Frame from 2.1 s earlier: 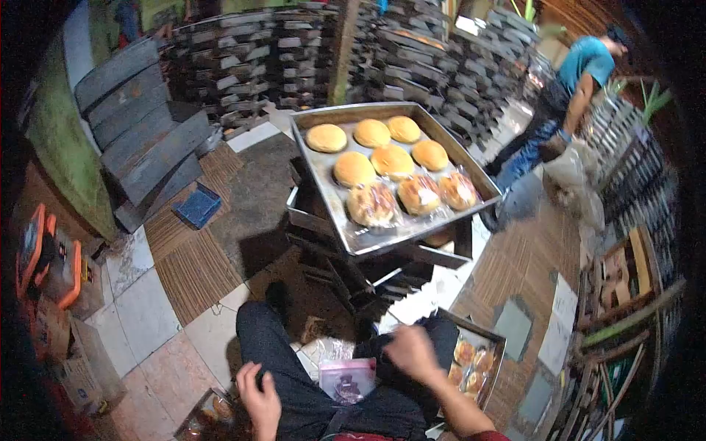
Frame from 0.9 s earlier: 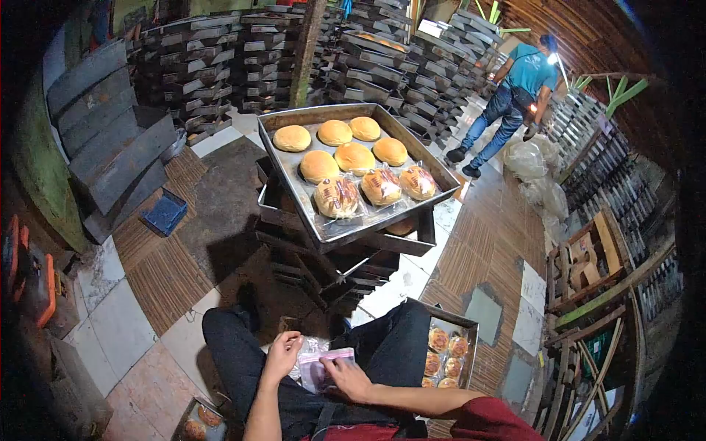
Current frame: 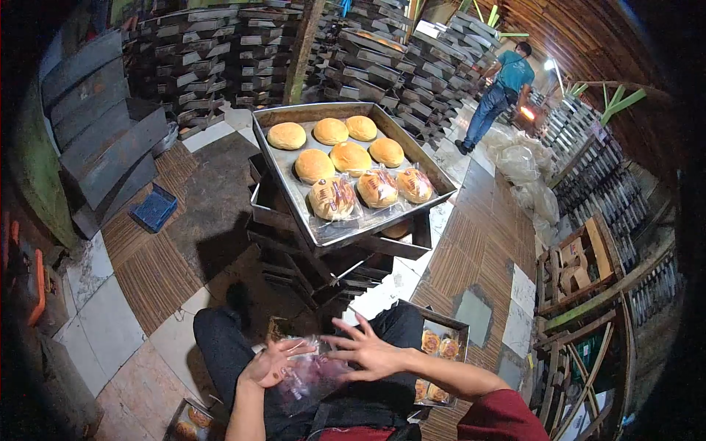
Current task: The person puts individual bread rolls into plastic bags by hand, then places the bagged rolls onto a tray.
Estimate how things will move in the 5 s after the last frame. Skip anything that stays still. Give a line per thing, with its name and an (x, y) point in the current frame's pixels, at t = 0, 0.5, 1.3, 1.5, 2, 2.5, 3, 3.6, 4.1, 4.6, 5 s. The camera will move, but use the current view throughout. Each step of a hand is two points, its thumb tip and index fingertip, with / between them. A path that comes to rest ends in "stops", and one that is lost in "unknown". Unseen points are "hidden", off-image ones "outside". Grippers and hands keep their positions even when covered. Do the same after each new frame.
golden bread roll: (314, 165) (314, 165) (320, 165) (318, 165) (348, 326) (316, 353) (272, 352) (263, 349) (260, 346) (230, 339) (248, 350)
clear printed plastic bag: (309, 369) (300, 313) (236, 281) (253, 269) (317, 338) (322, 351) (279, 364) (268, 357) (269, 356) (238, 345) (260, 357)
left hand: (270, 338)/(304, 342) (253, 329)/(282, 323) (231, 311)/(241, 320) (241, 317)/(250, 317) (308, 349)/(310, 333) (283, 335)/(318, 338) (233, 345)/(266, 324) (225, 341)/(249, 328) (229, 349)/(244, 326) (203, 343)/(214, 319) (219, 344)/(235, 333)
right hand: (345, 375)/(328, 354) (342, 321)/(327, 306) (295, 151)/(316, 146) (305, 159)/(317, 149) (347, 338)/(351, 309) (327, 399)/(328, 384) (339, 404)/(340, 393) outside (318, 386)/(316, 377) (333, 397)/(326, 388) (312, 390)/(316, 385)

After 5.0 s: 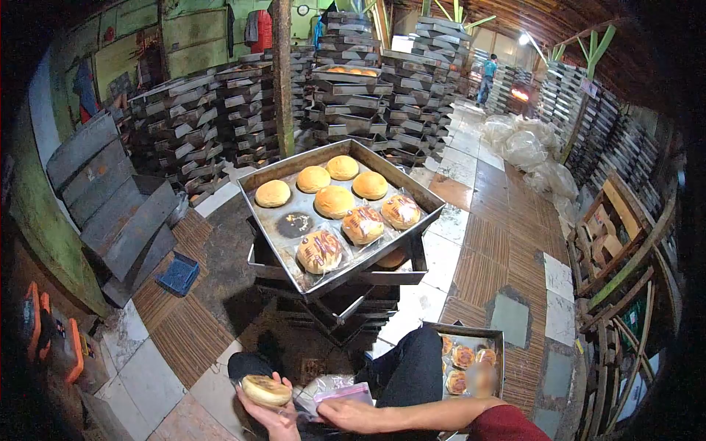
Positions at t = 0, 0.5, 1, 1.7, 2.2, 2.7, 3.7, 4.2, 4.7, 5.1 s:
golden bread roll: (266, 390) (258, 387) (262, 387) (268, 388) (261, 388) (262, 388) (256, 383) (266, 388) (234, 386) (327, 389)
clear printed plastic bag: (272, 395) (263, 392) (267, 393) (273, 394) (267, 395) (268, 395) (264, 389) (272, 395) (236, 388) (326, 389)
left hand: (236, 386)/(251, 376) (230, 389)/(238, 368) unknown
right hand: (321, 421)/(325, 416) (315, 416)/(309, 412) unknown

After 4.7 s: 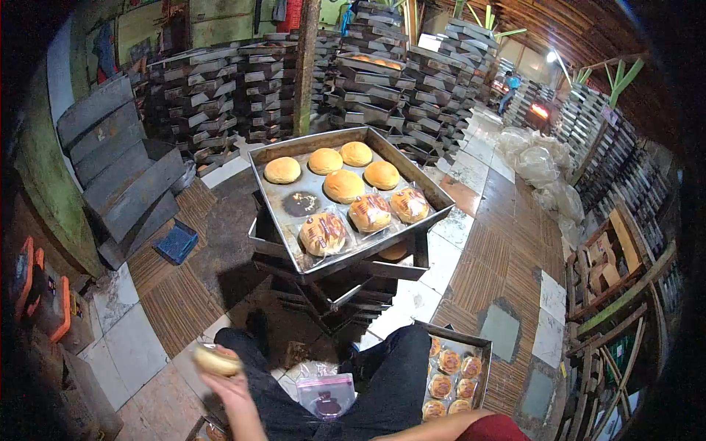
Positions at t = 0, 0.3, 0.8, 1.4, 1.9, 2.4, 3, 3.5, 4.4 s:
golden bread roll: (217, 361) (310, 375) (296, 416) (319, 436) (299, 405) (331, 173) (307, 193) stops
clear printed plastic bag: (219, 363) (309, 375) (293, 408) (316, 432) (297, 405) (333, 171) (307, 195) stops
left hand: (195, 358)/(208, 347) (268, 382)/(313, 380) (245, 392)/(248, 393) (272, 401)/(268, 400) (255, 411)/(261, 414) (275, 408)/(268, 402) (301, 358)/(303, 357) (289, 362)/(292, 364) (276, 361)/(280, 361)
right hand: outside (303, 384)/(305, 340) (282, 382)/(283, 390) (292, 393)/(300, 396) (292, 410)/(291, 395) (337, 157)/(350, 151) (327, 417)/(317, 410) (319, 405)/(322, 393) (346, 364)/(343, 355)

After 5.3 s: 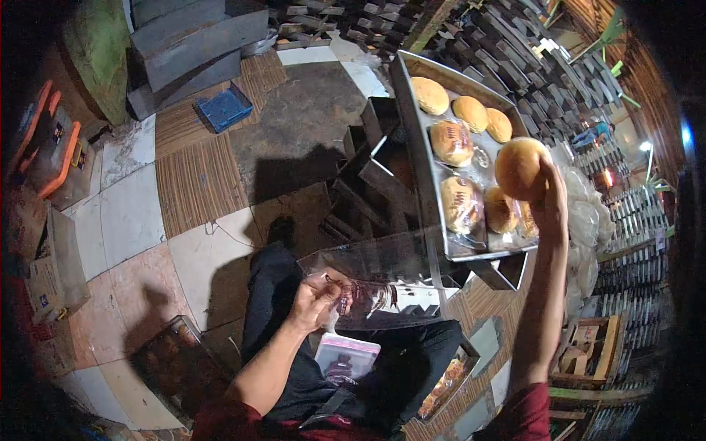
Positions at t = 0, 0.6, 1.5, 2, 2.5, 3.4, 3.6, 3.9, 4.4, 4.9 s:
golden bread roll: (522, 169) (425, 373) (371, 378) (324, 319) (315, 307) (317, 369) (338, 389) (339, 422) (311, 365) (514, 133)
clear printed plastic bag: (373, 281) (364, 347) (353, 354) (322, 309) (316, 297) (317, 355) (337, 386) (332, 418) (306, 363) (510, 131)
left hand: (334, 288)/(345, 285) (358, 358)/(355, 344) (378, 403)/(375, 332) (276, 347)/(342, 313) (259, 348)/(306, 318) (307, 361)/(298, 360) (335, 405)/(331, 406) (354, 419)/(348, 419) (283, 380)/(291, 386) (314, 388)/(318, 377)
right hand: (544, 163)/(529, 155) (449, 390)/(445, 356) outside/(426, 403) (354, 421)/(359, 410) outside (337, 349)/(335, 356) (368, 387)/(369, 387) (375, 409)/(380, 408) (336, 401)/(348, 385) (638, 274)/(632, 261)

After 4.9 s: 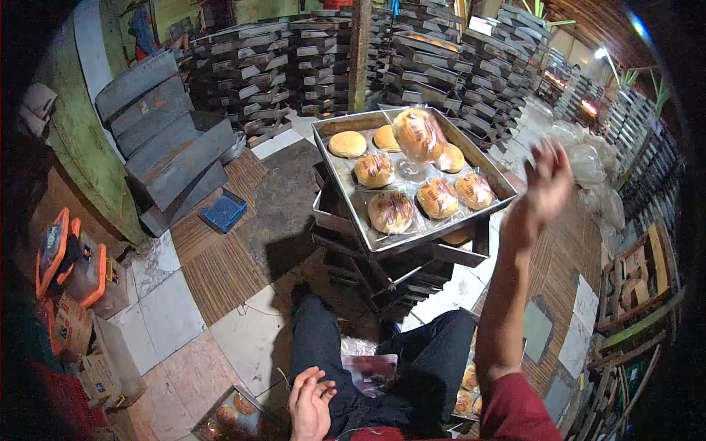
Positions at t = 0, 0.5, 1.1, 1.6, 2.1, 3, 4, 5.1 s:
golden bread roll: (418, 135) (413, 160) stops
golden bread roll: (450, 158) (450, 158) (450, 158) (450, 158) (448, 158) (404, 357) (344, 354) (266, 323)
clear printed plastic bag: (417, 135) (412, 162) stops
clear printed plastic bag: hidden hidden (339, 381) (318, 296) (330, 296) (372, 356) (347, 358) (281, 333)
left hand: (311, 378)/(315, 371) (329, 345)/(335, 343) (325, 365)/(352, 368) (291, 327)/(301, 345) (293, 314)/(305, 329) (356, 351)/(353, 352) (307, 346)/(341, 343) (245, 326)/(275, 310)
right hand: (537, 165)/(537, 159) (367, 399)/(358, 391) (379, 397)/(365, 393) (425, 262)/(415, 250) (446, 134)/(460, 143) (410, 358)/(411, 342) (355, 401)/(347, 380) (359, 419)/(365, 417)

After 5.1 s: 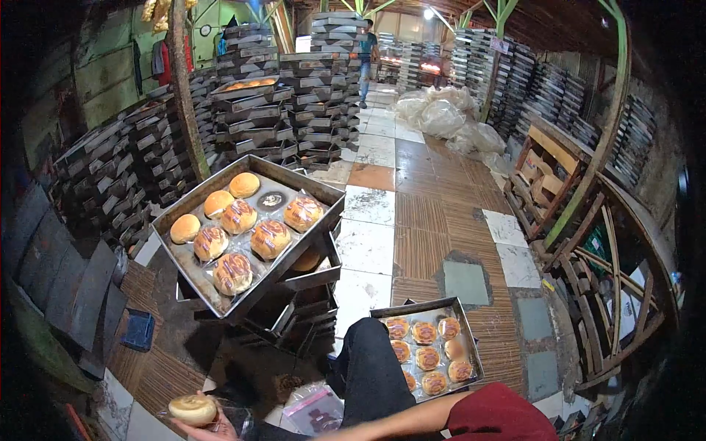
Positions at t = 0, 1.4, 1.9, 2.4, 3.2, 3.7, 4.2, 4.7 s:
golden bread roll: (193, 410) (218, 410) (194, 413) (218, 414) outside outside (270, 428) (207, 275)
clear printed plastic bag: (204, 413) (225, 416) (206, 416) (227, 419) (274, 439) outside (270, 429) (212, 277)
left hand: (173, 418)/(190, 397) (189, 416)/(202, 397) (174, 424)/(182, 401) (191, 420)/(201, 401) (248, 440)/(251, 434) outside outside outside
right hand: outside (277, 429)/(274, 421) outside/(289, 440) (286, 431)/(282, 423) (280, 428)/(269, 421) (277, 437)/(276, 437) (288, 417)/(300, 424) (220, 285)/(225, 251)

